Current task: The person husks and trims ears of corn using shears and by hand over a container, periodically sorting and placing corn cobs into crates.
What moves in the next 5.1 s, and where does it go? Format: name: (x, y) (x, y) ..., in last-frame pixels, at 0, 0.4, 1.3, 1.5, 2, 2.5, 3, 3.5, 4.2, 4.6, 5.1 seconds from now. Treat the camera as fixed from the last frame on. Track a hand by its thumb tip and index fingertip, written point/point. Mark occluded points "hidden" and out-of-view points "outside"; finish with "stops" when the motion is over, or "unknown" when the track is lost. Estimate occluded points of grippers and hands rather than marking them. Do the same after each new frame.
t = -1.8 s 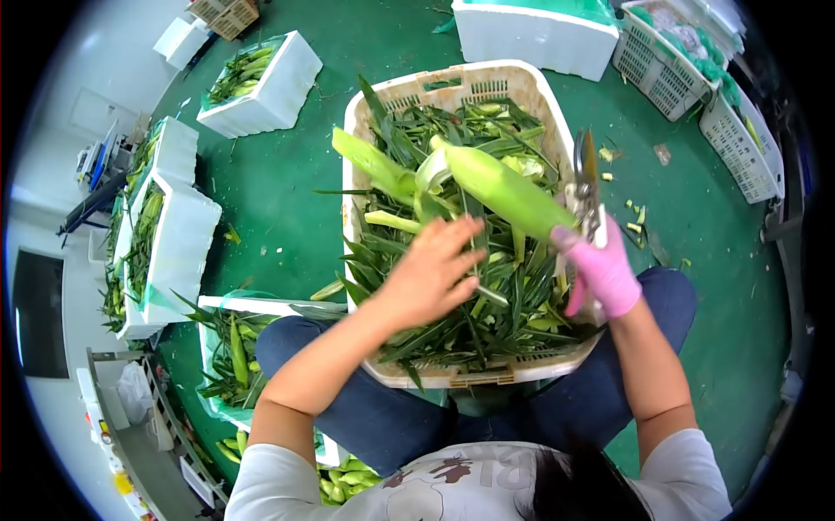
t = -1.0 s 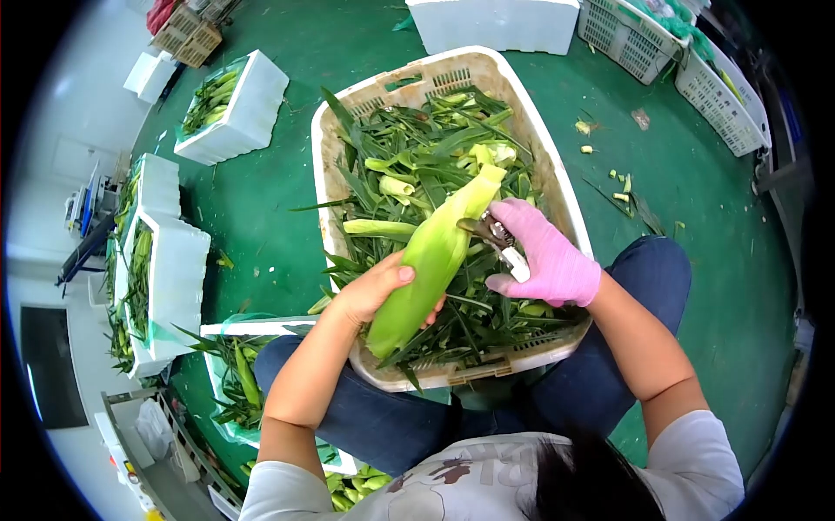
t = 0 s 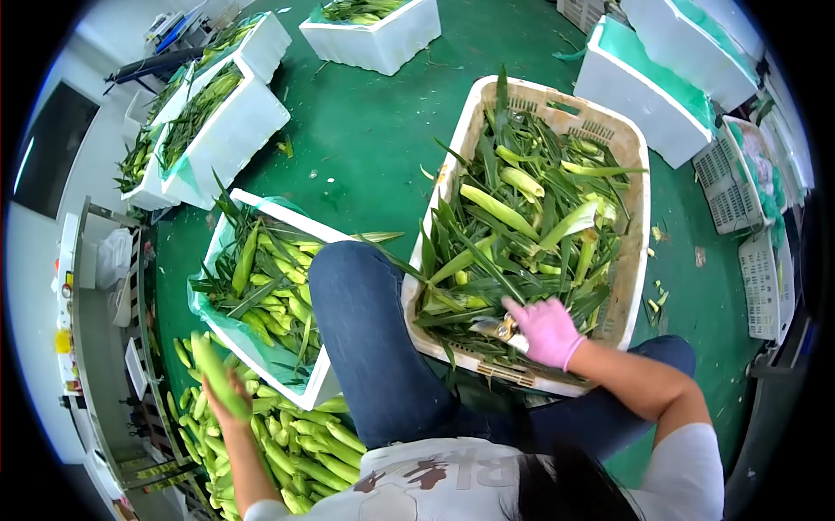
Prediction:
pruning shears with pink and white handles: (502, 330) (520, 331) (565, 332) (575, 333) (541, 282) (625, 242) (600, 246) (599, 245) (645, 244) (581, 258) (578, 265)
green ear of corn: (219, 378) (227, 496) hidden hidden hidden hidden hidden hidden hidden hidden hidden
green ear of corn: hidden hidden (318, 300) (318, 300) (307, 260) (441, 129) (517, 253) (528, 234) (542, 259) (531, 234) (518, 225)
left hand: (202, 374)/(219, 363) (237, 493)/(245, 487) (286, 299)/(282, 299) (295, 298)/(285, 301) (316, 275)/(302, 269) (382, 100)/(442, 89) (547, 240)/(549, 251) (518, 263)/(509, 237) (524, 276)/(550, 236) (536, 221)/(523, 195) (537, 217)/(524, 198)
right hand: (532, 341)/(511, 299) (556, 178)/(550, 158) (603, 290)/(584, 299) (584, 331)/(562, 333) (546, 294)/(525, 284) (611, 266)/(606, 227) (591, 275)/(605, 226) (590, 263)/(589, 260) (627, 264)/(637, 239) (568, 283)/(555, 267) (565, 290)/(556, 269)

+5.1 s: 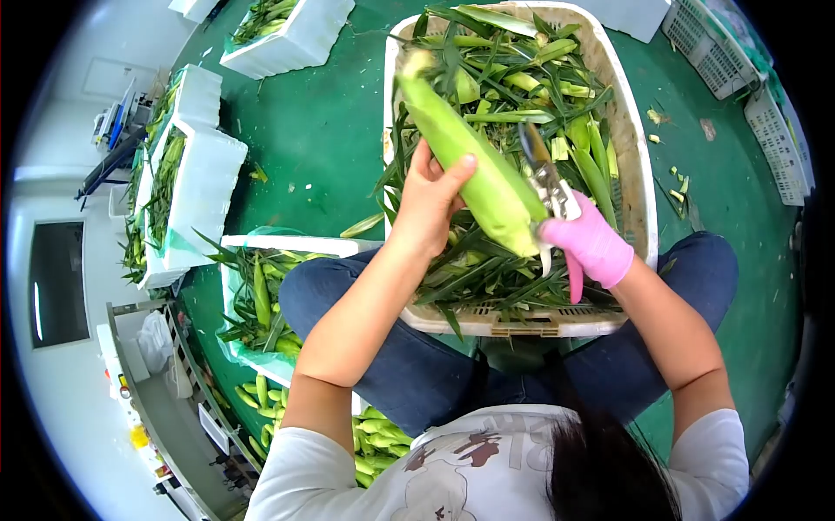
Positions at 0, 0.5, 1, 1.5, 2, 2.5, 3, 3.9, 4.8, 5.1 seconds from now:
pruning shears with pink and white handles: (552, 190) (611, 148) (555, 201) (539, 207) (599, 169) (510, 257) (514, 236) (596, 131) (605, 117) (625, 106)
green ear of corn: (472, 167) (436, 154) (475, 216) (456, 208) (409, 207) (297, 499) hidden hidden hidden hidden
green ear of corn: hidden hidden hidden hidden hidden (314, 327) (333, 305) (490, 93) (513, 169) (511, 155)
left hand: (473, 155)/(459, 136) (450, 138)/(438, 123) (504, 224)/(506, 187) (484, 220)/(471, 168) (375, 188)/(433, 154) (295, 507)/(295, 494) (347, 293)/(346, 306) (495, 140)/(470, 99) (508, 182)/(505, 160) (517, 197)/(507, 160)
right hand: (543, 228)/(529, 203) (604, 170)/(618, 128) (556, 246)/(541, 202) (537, 243)/(528, 229) (597, 155)/(583, 161) (518, 254)/(509, 255) (531, 223)/(508, 242) (586, 182)/(590, 119) (588, 145)/(574, 122) (602, 139)/(605, 118)

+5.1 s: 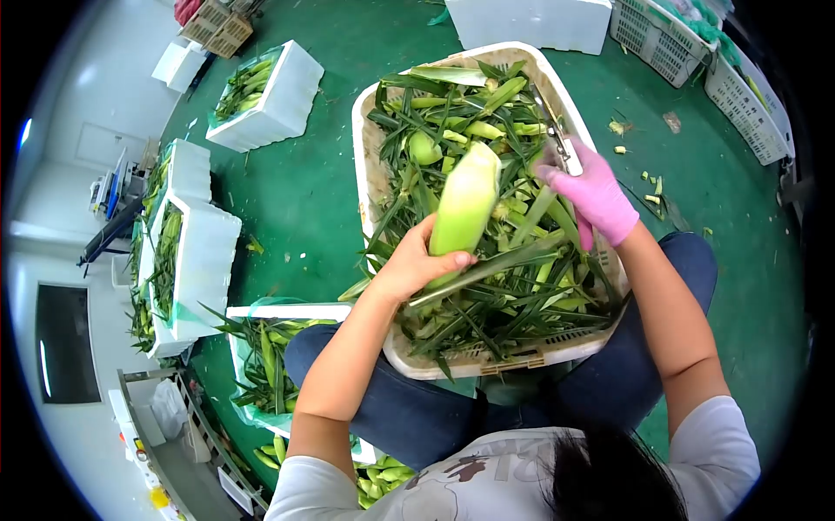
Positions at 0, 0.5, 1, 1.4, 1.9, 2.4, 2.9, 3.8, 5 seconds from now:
pruning shears with pink and white handles: (560, 142) (576, 135) (497, 232) (517, 226) (517, 225) (522, 234) (553, 193) (472, 289) (559, 172)
green ear of corn: (462, 215) (456, 211) (454, 232) (451, 269) (450, 262) (425, 275) (371, 303) hidden hidden
green ear of corn: (344, 343) (344, 343) (344, 343) (344, 343) (344, 343) (344, 343) (344, 343) (344, 343) (426, 194)
left hand: (470, 253)/(462, 218) (453, 255)/(458, 215) (435, 236)/(443, 213) (448, 239)/(473, 241) (435, 227)/(475, 237) (401, 260)/(458, 266) (336, 266)/(405, 242) (318, 362)/(326, 363) (390, 205)/(448, 178)
right hand: (541, 181)/(544, 158) (563, 153)/(573, 121) (482, 276)/(479, 226) (522, 271)/(501, 224) (524, 270)/(507, 222) (543, 268)/(507, 259) (554, 180)/(544, 188) (480, 280)/(468, 292) (536, 208)/(539, 139)

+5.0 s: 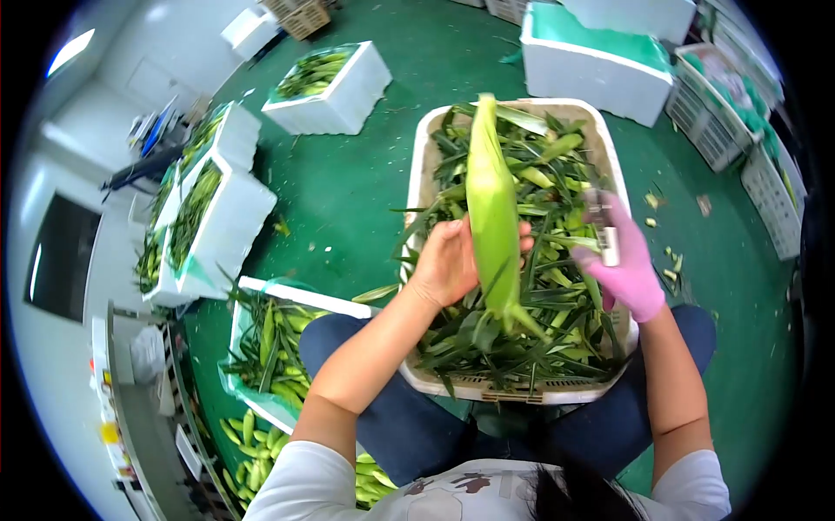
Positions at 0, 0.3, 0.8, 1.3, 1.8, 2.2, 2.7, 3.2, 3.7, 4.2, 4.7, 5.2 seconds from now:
pruning shears with pink and white handles: (603, 228) (564, 244) (546, 267) (556, 260) (599, 212) (596, 220) (550, 252) (547, 259) (586, 243) (560, 278) (550, 258) (556, 272)
green ear of corn: (493, 219) (502, 255) (485, 278) (482, 286) (515, 265) (514, 284) (500, 246) (482, 251) (470, 246) (482, 289) (485, 274) (481, 252)
left hand: (460, 220)/(509, 210) (497, 245)/(515, 256) (493, 270)/(493, 277) (488, 281)/(491, 282) (503, 262)/(515, 253) (494, 298)/(519, 254) (483, 241)/(500, 245) (458, 227)/(479, 224) (480, 240)/(475, 216) (502, 302)/(506, 261) (476, 252)/(505, 261) (465, 226)/(500, 239)
right hand: (578, 254)/(592, 197) (557, 283)/(566, 225) (547, 290)/(546, 270) (553, 287)/(551, 283) (585, 242)/(578, 223) (581, 250)/(586, 236) (538, 276)/(524, 263) (533, 295)/(532, 262) (579, 263)/(591, 226) (552, 313)/(547, 256) (543, 290)/(541, 283) (557, 305)/(540, 288)

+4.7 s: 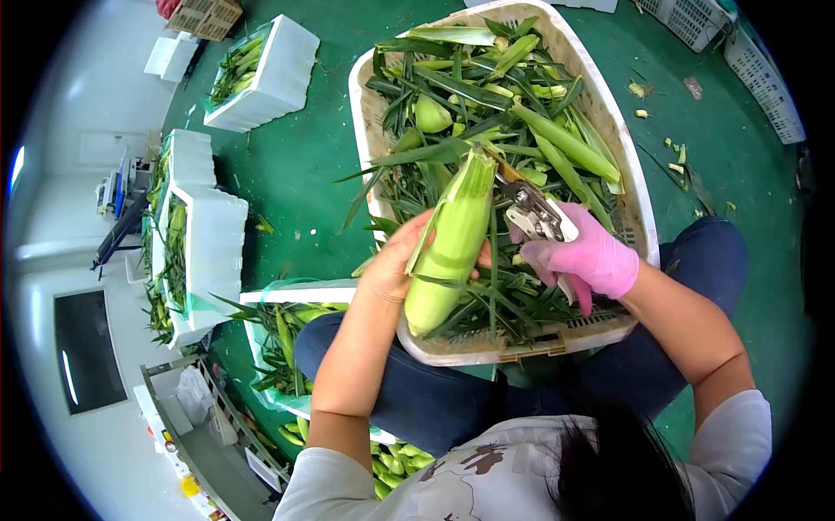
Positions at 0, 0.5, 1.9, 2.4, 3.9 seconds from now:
pruning shears with pink and white handles: (530, 206) (542, 223) (514, 221) (491, 291) (503, 200)
green ear of corn: (451, 245) (442, 215) (466, 256) (305, 450) hidden
left hand: (428, 226)/(476, 217) (410, 192)/(463, 189) (478, 226)/(470, 220) (289, 459)/(303, 435) (290, 244)/(273, 185)
right hand: (529, 251)/(525, 239) (549, 271)/(526, 245) (518, 237)/(521, 210) (500, 277)/(480, 293) (494, 258)/(481, 185)

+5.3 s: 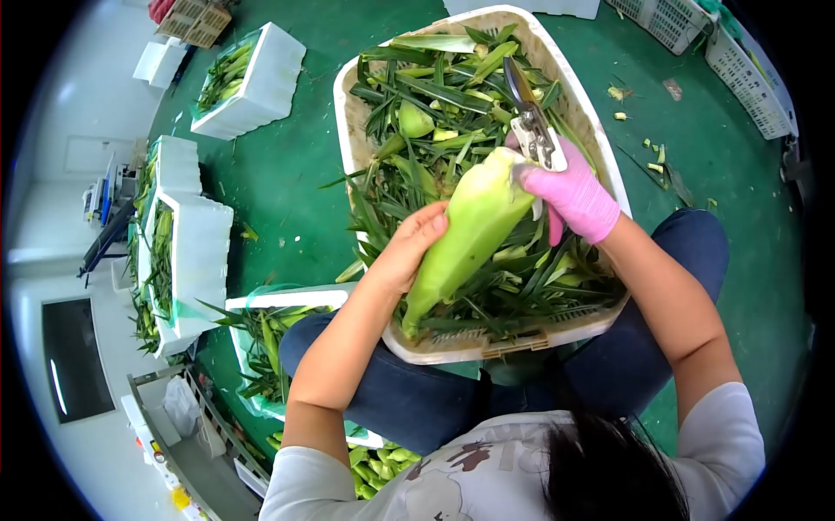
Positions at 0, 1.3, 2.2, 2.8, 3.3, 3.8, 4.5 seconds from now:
pruning shears with pink and white handles: (535, 133) (495, 205) (521, 206) (505, 200) (498, 213) (475, 239) (504, 236)
green ear of corn: (467, 234) (406, 188) (438, 198) (437, 238) (248, 448) outside hidden
green ear of corn: hidden hidden hidden hidden hidden (346, 391) (332, 374)
left hand: (448, 218)/(462, 200) (436, 226)/(404, 178) (453, 242)/(432, 192) (423, 221)/(462, 209) (262, 441)/(270, 411) (303, 483)/(303, 479) (321, 371)/(328, 369)
right hand: (521, 171)/(511, 148) (472, 248)/(488, 196) (513, 235)/(507, 194) (509, 243)/(489, 224) (513, 180)/(489, 201) (479, 224)/(469, 233) (513, 221)/(494, 229)

